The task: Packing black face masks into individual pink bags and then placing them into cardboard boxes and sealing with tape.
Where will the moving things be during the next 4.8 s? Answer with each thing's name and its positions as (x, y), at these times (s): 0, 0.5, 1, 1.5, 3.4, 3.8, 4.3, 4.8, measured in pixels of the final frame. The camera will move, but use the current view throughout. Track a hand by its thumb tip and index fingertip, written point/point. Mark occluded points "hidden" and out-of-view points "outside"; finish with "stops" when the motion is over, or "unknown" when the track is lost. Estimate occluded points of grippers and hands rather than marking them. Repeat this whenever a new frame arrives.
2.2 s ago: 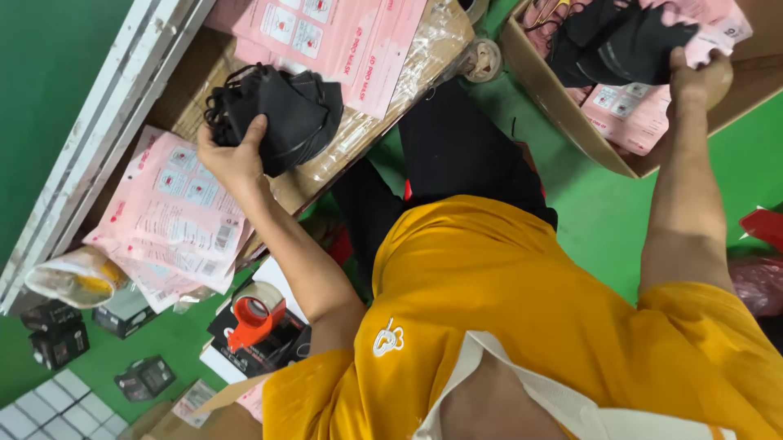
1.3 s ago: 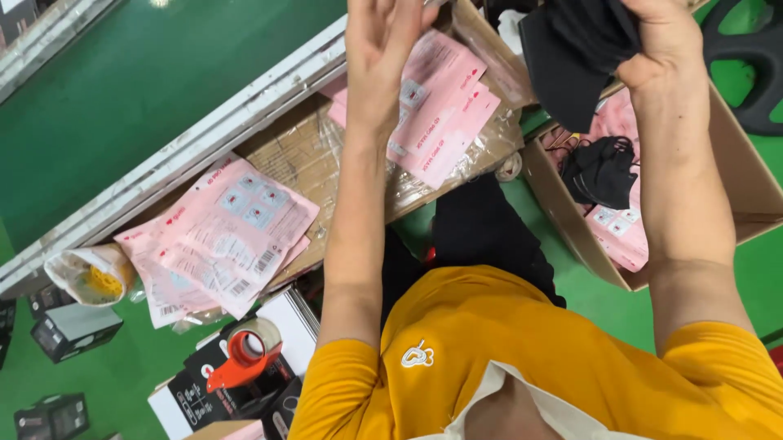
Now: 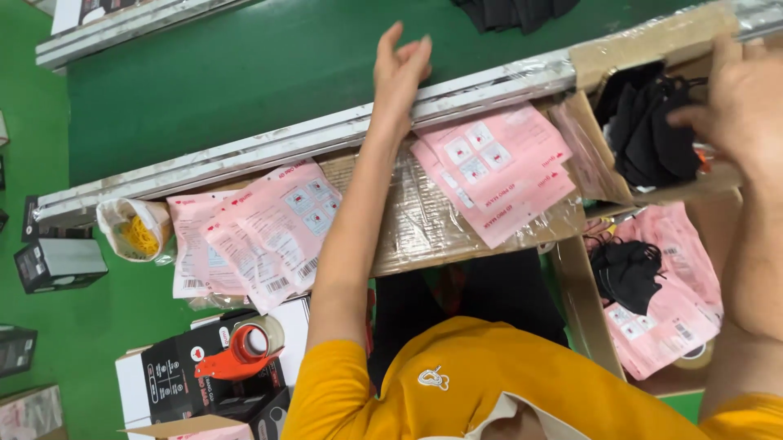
stack of black face masks: (514, 12) outside outside (413, 146) (401, 213) (405, 214) (406, 212) (454, 231)
left hand: (430, 43)/(402, 21) outside (388, 72)/(361, 38) (389, 173)/(331, 110) (403, 229)/(349, 191) (410, 233)/(345, 194) (418, 233)/(358, 187) (379, 269)/(353, 212)
right hand: (663, 120)/(717, 53) (510, 14)/outside outside (443, 144)/(433, 103) unknown

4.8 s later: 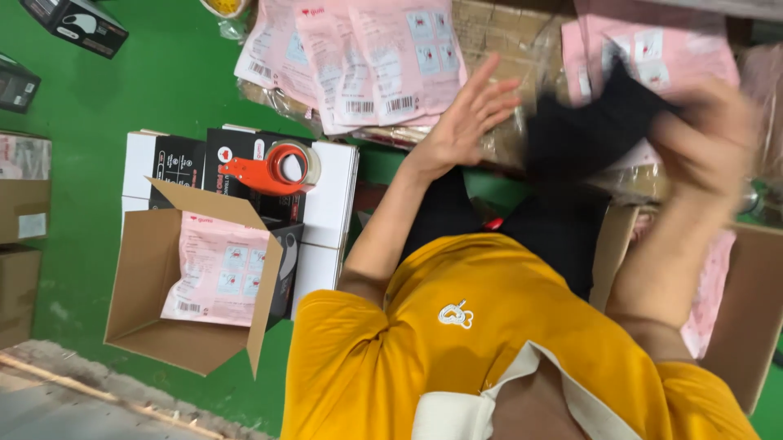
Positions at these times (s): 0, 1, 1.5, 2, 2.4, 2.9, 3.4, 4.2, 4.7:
stack of black face masks: (593, 128) (546, 77) (548, 115) (681, 150) outside (779, 150) (754, 108) hidden hidden
pink mask bag: (661, 46) (661, 46) (661, 46) (661, 46) (672, 90) (669, 71) (666, 102) (577, 121) (589, 110)
left hand: (488, 134)/(484, 51) (519, 119)/(535, 75) (530, 135)/(551, 90) (652, 121)/(673, 95) (691, 114)/(690, 107) (683, 109)/(683, 107) (716, 113)/(756, 16) (597, 137)/(605, 85) (602, 97)/(596, 91)
right hand: (624, 97)/(633, 70) (582, 82)/(613, 42) (534, 114)/(568, 56) (677, 154)/(707, 131) outside (735, 159)/(767, 145) (737, 116)/outside (623, 128)/(621, 107) (612, 96)/(631, 96)

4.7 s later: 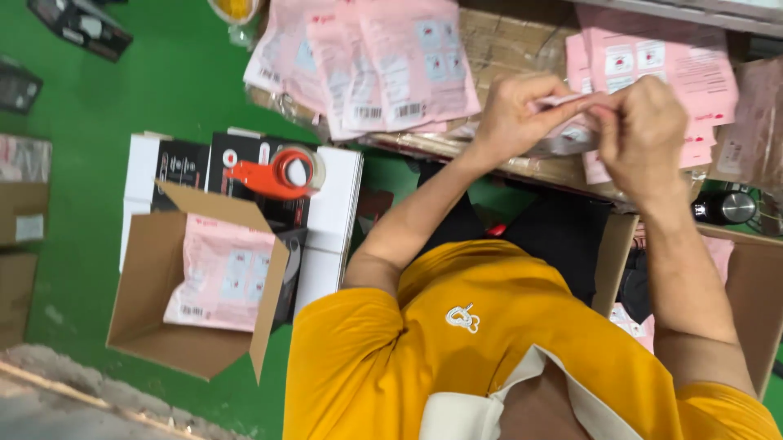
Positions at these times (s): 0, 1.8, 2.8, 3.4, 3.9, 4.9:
stack of black face masks: hidden hidden (555, 103) (682, 87) (607, 135) (579, 171)
pink mask bag: (575, 120) (451, 77) (421, 76) stops
left hand: (584, 106)/(578, 101) (543, 75)/outside (539, 122)/(529, 46) (507, 119)/(508, 78) (477, 101)/(535, 100) (567, 166)/(593, 147)

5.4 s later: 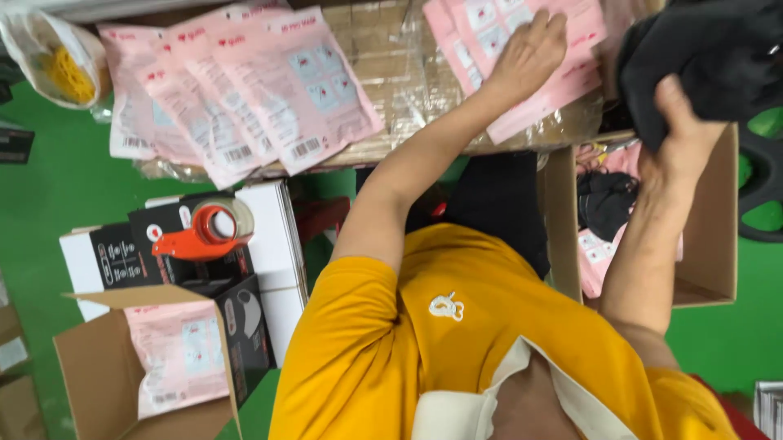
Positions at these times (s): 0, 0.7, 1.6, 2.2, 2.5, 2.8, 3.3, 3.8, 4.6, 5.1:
stack of black face masks: (700, 67) (576, 40) hidden hidden hidden hidden hidden hidden hidden hidden
pink mask bag: (532, 43) (542, 77) (424, 105) (318, 84) (279, 64) (311, 74) (321, 150) (263, 250) (167, 417) (167, 417)
bunch of filled pink mask bags: (190, 104) (190, 104) (190, 104) (190, 104) (190, 104) (190, 104) (190, 104) (190, 104) (255, 106) (241, 304)
left hand: (550, 41)/(549, 35) (563, 57)/outside (436, 94)/(432, 80) (247, 73)/(253, 47) (289, 77)/(220, 97) (343, 125)/(257, 91) (359, 185)/(293, 178) outside (270, 119)/(226, 133) outside
right hand: (662, 82)/(707, 47) (579, 61)/(598, 35) (449, 110)/(449, 73) (368, 128)/(374, 31) (320, 78)/(315, 47) (327, 109)/(313, 45) (381, 133)/(348, 95) unknown

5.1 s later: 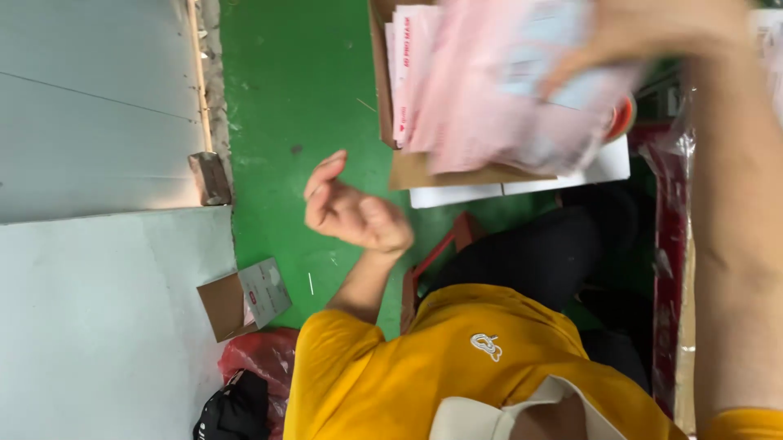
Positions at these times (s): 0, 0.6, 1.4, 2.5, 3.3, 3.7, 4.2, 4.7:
bunch of filled pink mask bags: (526, 86) (514, 101) (455, 100) hidden hidden hidden hidden hidden
black printed cardboard mask box: (459, 104) (492, 120) (455, 126) (449, 97) (477, 136) (477, 135) (474, 121) (488, 117)
orange tape dispenser: (620, 116) (620, 116) (620, 116) (620, 116) (537, 116) (511, 118) (491, 108) (503, 118)
left hand: (380, 191)/(331, 176) (469, 155)/(478, 90) (458, 156)/(431, 85) (422, 96)/(388, 61) (473, 79)/(472, 83) (477, 59)/(483, 73) (491, 52)/(494, 61) (463, 70)/(458, 69)
right hand: (549, 96)/(571, 30) (475, 155)/(458, 125) (462, 153)/(442, 109) (491, 115)/(501, 83) (585, 163)/(584, 136) (548, 166)/(546, 148) (530, 152)/(532, 140) (535, 150)/(540, 147)

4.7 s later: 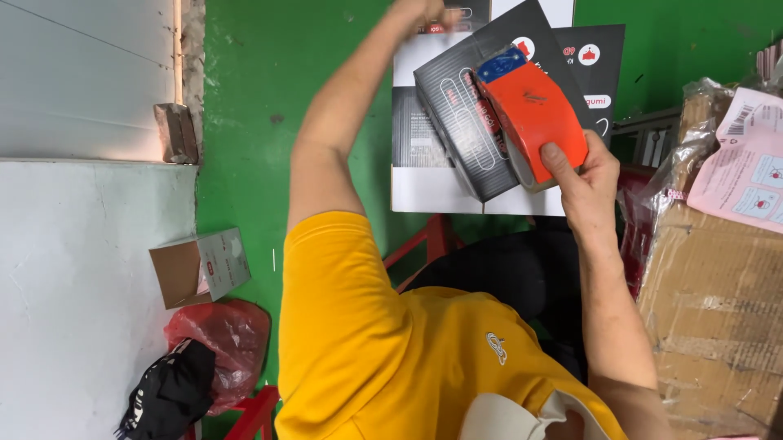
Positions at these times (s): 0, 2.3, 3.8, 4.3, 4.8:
orange tape dispenser: (529, 116) outside outside stops
flat-folded black and white box: (440, 153) (492, 68) (551, 159) (537, 167) (564, 135)
left hand: (455, 26)/(448, 24) (465, 164)/(470, 77) (480, 171)/(487, 75) (479, 149)/(497, 86) (466, 5)/(446, 3)
right hand: (548, 146)/(550, 140) (690, 234)/(743, 226) unknown

